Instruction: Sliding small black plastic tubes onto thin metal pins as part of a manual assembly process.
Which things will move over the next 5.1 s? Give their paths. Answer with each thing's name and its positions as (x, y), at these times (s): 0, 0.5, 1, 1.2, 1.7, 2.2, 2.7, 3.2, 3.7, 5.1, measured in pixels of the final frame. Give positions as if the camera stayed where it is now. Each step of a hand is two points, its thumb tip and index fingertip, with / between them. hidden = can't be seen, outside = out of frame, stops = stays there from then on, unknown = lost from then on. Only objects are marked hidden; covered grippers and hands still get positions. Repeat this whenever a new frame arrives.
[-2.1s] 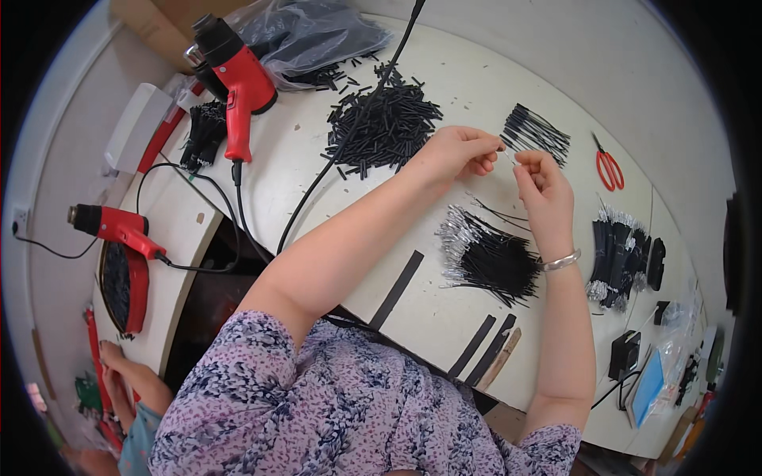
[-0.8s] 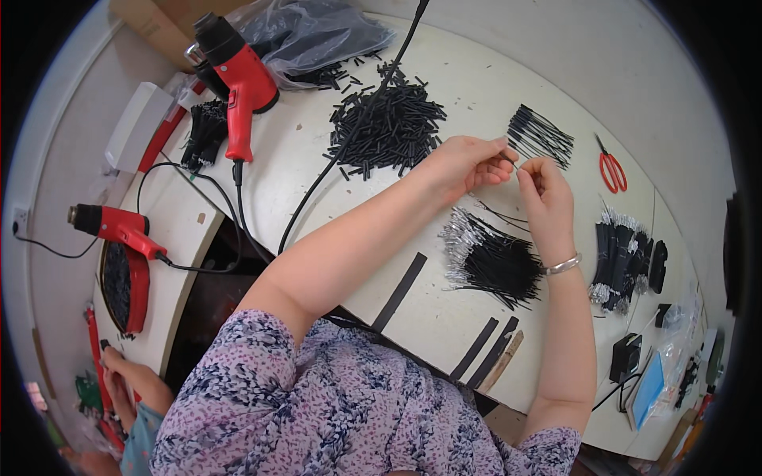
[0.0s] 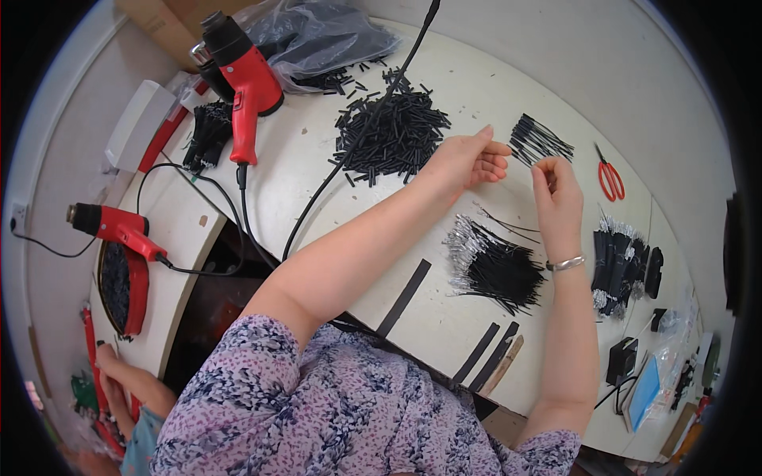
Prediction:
black wire with metal pin: (544, 174) (543, 158) hidden hidden hidden hidden hidden hidden hidden hidden
small black plastic tube: hidden hidden hidden hidden hidden (504, 160) (509, 167) (511, 181) (509, 169) (522, 159)
black wire with metal pin: (511, 225) (511, 225) (505, 221) (522, 207) (527, 195) (534, 190) (532, 194) (529, 198) (533, 189) (546, 176)
left hand: (488, 127)/(507, 154) (470, 112)/(488, 133) (467, 123)/(466, 127) (446, 140)/(444, 138) (449, 146)/(449, 145) (501, 158)/(502, 160) (506, 158)/(508, 167) (511, 169)/(510, 178) (500, 144)/(510, 164) (484, 128)/(502, 149)
right hand: (537, 171)/(540, 169) (538, 157)/(540, 155) (500, 213)/(508, 213) (508, 199)/(514, 200) (511, 187)/(511, 180) (518, 184)/(520, 182) unknown

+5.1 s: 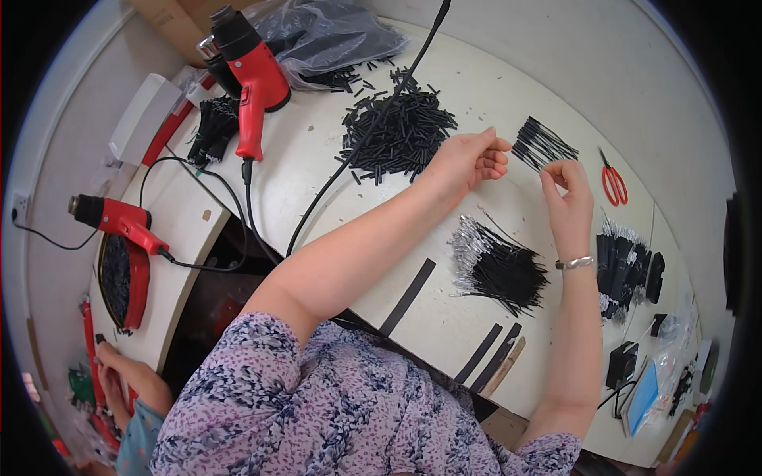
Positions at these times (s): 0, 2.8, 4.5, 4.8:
left hand: (490, 130)/(508, 151) (499, 136)/(511, 158) (491, 119)/(504, 140) (476, 116)/(477, 121)

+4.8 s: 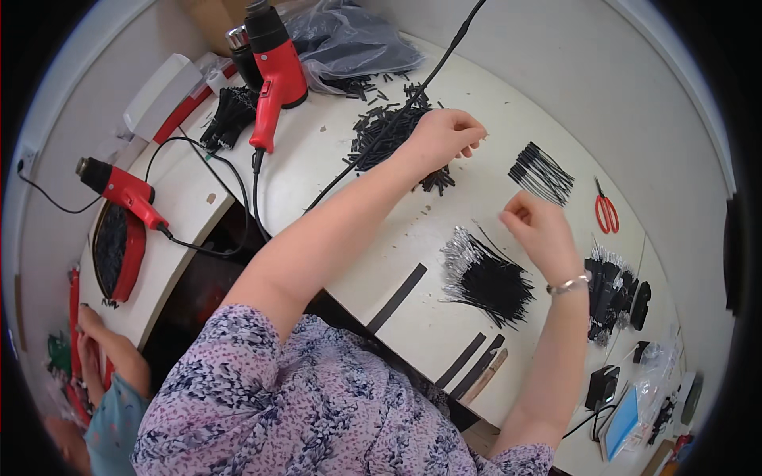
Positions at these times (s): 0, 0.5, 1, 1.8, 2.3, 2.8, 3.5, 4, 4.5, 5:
small black plastic tube: hidden hidden (503, 162) (507, 180) (507, 180) (506, 181) (510, 181) (511, 179) (514, 178) (507, 179)
black wire with metal pin: (494, 244) (500, 221) (530, 193) stops
left hand: (480, 135)/(481, 141) (448, 171)/(446, 170) (495, 166)/(493, 167) (508, 170)/(507, 182) (508, 169)/(507, 182) (507, 170)/(506, 184) (512, 175)/(512, 186) (509, 167)/(508, 179) (507, 168)/(505, 182) (502, 161)/(510, 179)
right hand: (509, 221)/(513, 221) (496, 221)/(500, 222) (519, 191)/(518, 192) (520, 194)/(524, 193) (522, 193)/(526, 193) (521, 194)/(524, 195) (521, 188)/(525, 192) (515, 188)/(518, 195) (516, 189)/(521, 185) (514, 191)/(516, 188)

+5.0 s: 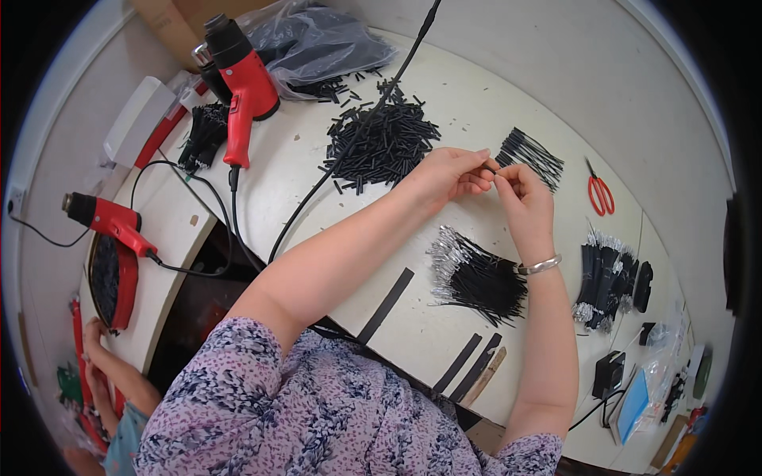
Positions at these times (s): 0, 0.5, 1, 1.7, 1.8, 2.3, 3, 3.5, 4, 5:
small black plastic tube: (491, 169) (491, 167) (524, 135) hidden hidden hidden hidden hidden hidden hidden
black wire with metal pin: (512, 184) (515, 184) (544, 146) hidden hidden hidden hidden hidden hidden hidden
small black plastic tube: hidden hidden hidden hidden hidden hidden (499, 189) (502, 189) (499, 186) (524, 135)
black wire with metal pin: hidden hidden hidden (488, 245) (493, 243) (512, 214) (524, 206) (523, 201) (522, 205) (543, 147)
left hand: (484, 150)/(494, 169) (476, 141)/(493, 167) (498, 172)/(500, 192) (478, 145)/(473, 144) (451, 145)/(443, 143) (466, 154)/(461, 154) (501, 173)/(499, 189) (504, 181)/(500, 194) (495, 164)/(505, 188) (479, 148)/(495, 174)
right hand: (498, 181)/(501, 178) (501, 179)/(505, 180) (535, 141)/(539, 142) (482, 247)/(488, 244) (484, 243)/(490, 239) (501, 207)/(505, 207) (511, 200)/(514, 201) (514, 198)/(519, 198) (511, 202)/(515, 203) (536, 143)/(538, 142)

